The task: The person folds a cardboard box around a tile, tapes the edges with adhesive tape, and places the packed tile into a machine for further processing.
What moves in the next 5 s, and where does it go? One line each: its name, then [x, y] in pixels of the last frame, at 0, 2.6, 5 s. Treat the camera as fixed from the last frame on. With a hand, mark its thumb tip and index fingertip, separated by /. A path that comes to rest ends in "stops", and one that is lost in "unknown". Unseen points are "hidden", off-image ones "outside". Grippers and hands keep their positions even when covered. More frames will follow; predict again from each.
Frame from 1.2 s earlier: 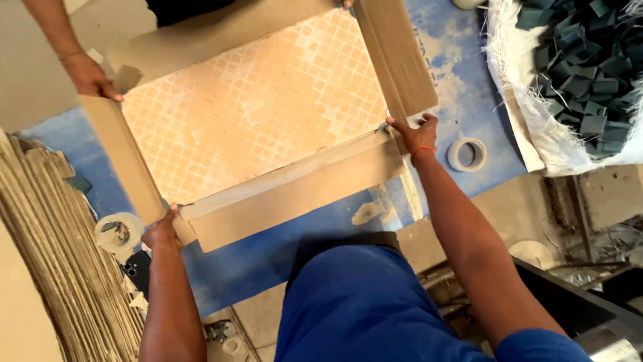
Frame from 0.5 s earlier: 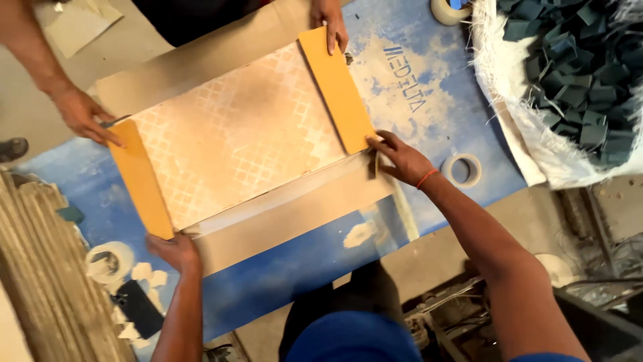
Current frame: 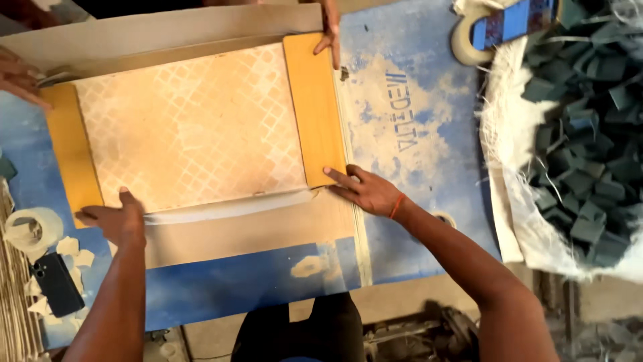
yellow cardboard box with tile: [193, 129] outside outside
right hand: [348, 189]/[329, 184] outside unknown

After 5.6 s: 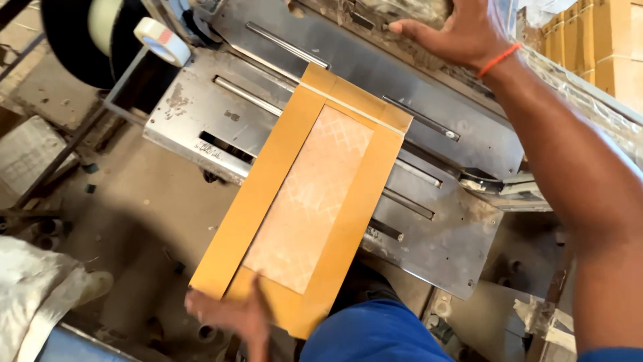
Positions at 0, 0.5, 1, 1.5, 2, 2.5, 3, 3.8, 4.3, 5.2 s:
yellow cardboard box with tile: [306, 199] [316, 189] [343, 138] [363, 77] [363, 77] [363, 77] [363, 77] [363, 77] hidden hidden
left hand: [260, 271]/[201, 289] [244, 266]/[248, 256] [282, 183]/[267, 195] [266, 291]/[258, 294] outside/[223, 360] outside outside outside outside outside
right hand: [395, 32]/outside [400, 33]/outside [384, 58]/outside unknown

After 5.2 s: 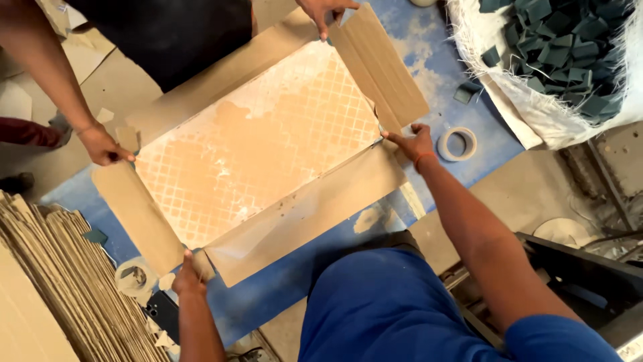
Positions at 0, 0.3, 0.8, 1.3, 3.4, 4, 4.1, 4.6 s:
yellow cardboard box with tile: [259, 146] [260, 143] [253, 146] [254, 142] [427, 304] outside outside outside
left hand: [190, 252]/[189, 256] [191, 244]/[190, 243] [212, 213]/[182, 247] [244, 213]/[190, 232] unknown
right hand: [388, 136]/[411, 130] [382, 132]/[387, 127] [379, 150]/[372, 137] [385, 166]/[373, 153] outside outside outside outside

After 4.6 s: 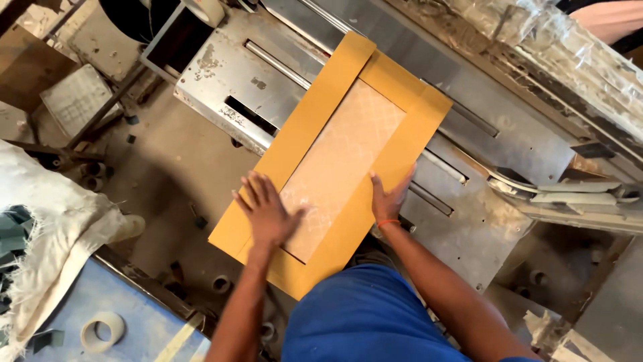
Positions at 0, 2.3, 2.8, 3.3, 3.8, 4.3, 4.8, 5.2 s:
yellow cardboard box with tile: [334, 169] [329, 180] [384, 117] [395, 55] [395, 55] hidden hidden hidden
dark green corner protector: [45, 343] [45, 343] [45, 343] [45, 343] [45, 343] [44, 325] [67, 345] outside
left hand: [309, 209]/[263, 176] [258, 246]/[255, 239] [308, 167]/[292, 173] [298, 246]/[289, 247] [220, 324]/[218, 323] [55, 325]/[31, 331] [71, 347]/[59, 348] outside
right hand: [371, 174]/[414, 164] [449, 29]/outside [459, 31]/outside unknown

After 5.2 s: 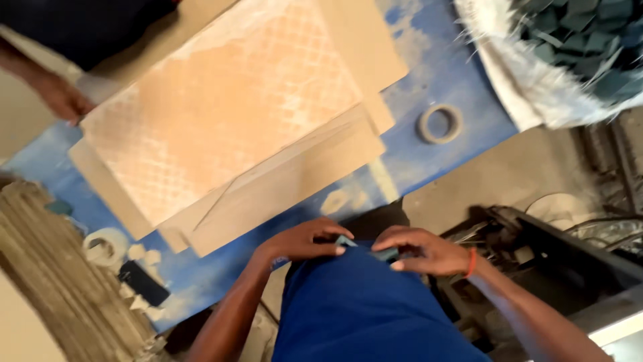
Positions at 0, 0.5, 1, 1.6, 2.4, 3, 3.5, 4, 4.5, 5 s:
yellow cardboard box with tile: [221, 111] [221, 111] [221, 111] [223, 108] [205, 109] [215, 101] [224, 117] [294, 177] [427, 313] outside
dark green corner protector: [346, 242] [152, 229] [170, 221] hidden hidden hidden hidden hidden hidden hidden
dark green corner protector: [386, 254] [371, 91] [367, 93] hidden hidden hidden hidden hidden hidden hidden
left hand: [339, 247]/[350, 234] [156, 225]/[152, 221] [170, 221]/[171, 217] [177, 206]/[164, 207] [189, 182]/[156, 209] [189, 199]/[144, 178] [99, 128]/[112, 134] unknown
right hand: [397, 262]/[379, 249] [367, 99]/[372, 93] [372, 95]/[378, 90] [368, 103]/[369, 85] [368, 125]/[347, 113] [334, 96]/[349, 44] [327, 101]/[342, 71] [373, 195]/[392, 166] outside/[475, 358] outside

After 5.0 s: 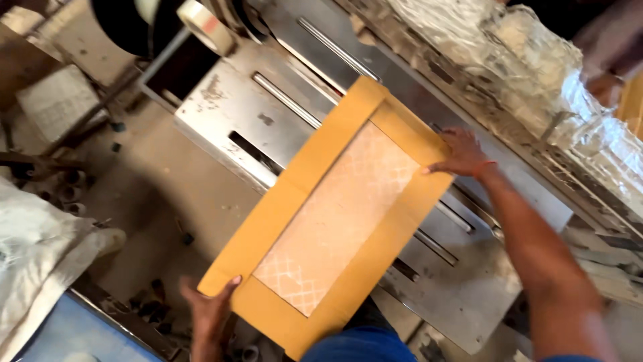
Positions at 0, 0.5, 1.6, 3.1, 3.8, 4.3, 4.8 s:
yellow cardboard box with tile: [334, 216] [345, 221] [337, 238] [377, 155] [375, 132] [203, 225] hidden
left hand: [238, 280]/[207, 269] [303, 213]/[276, 182] [299, 211]/[283, 183] [308, 177]/[263, 195] outside outside outside
right hand: [429, 179]/[434, 145] [397, 203]/[437, 197] [398, 195]/[433, 189] [393, 212]/[423, 204] [389, 189]/[417, 192] [84, 283]/[76, 260] outside

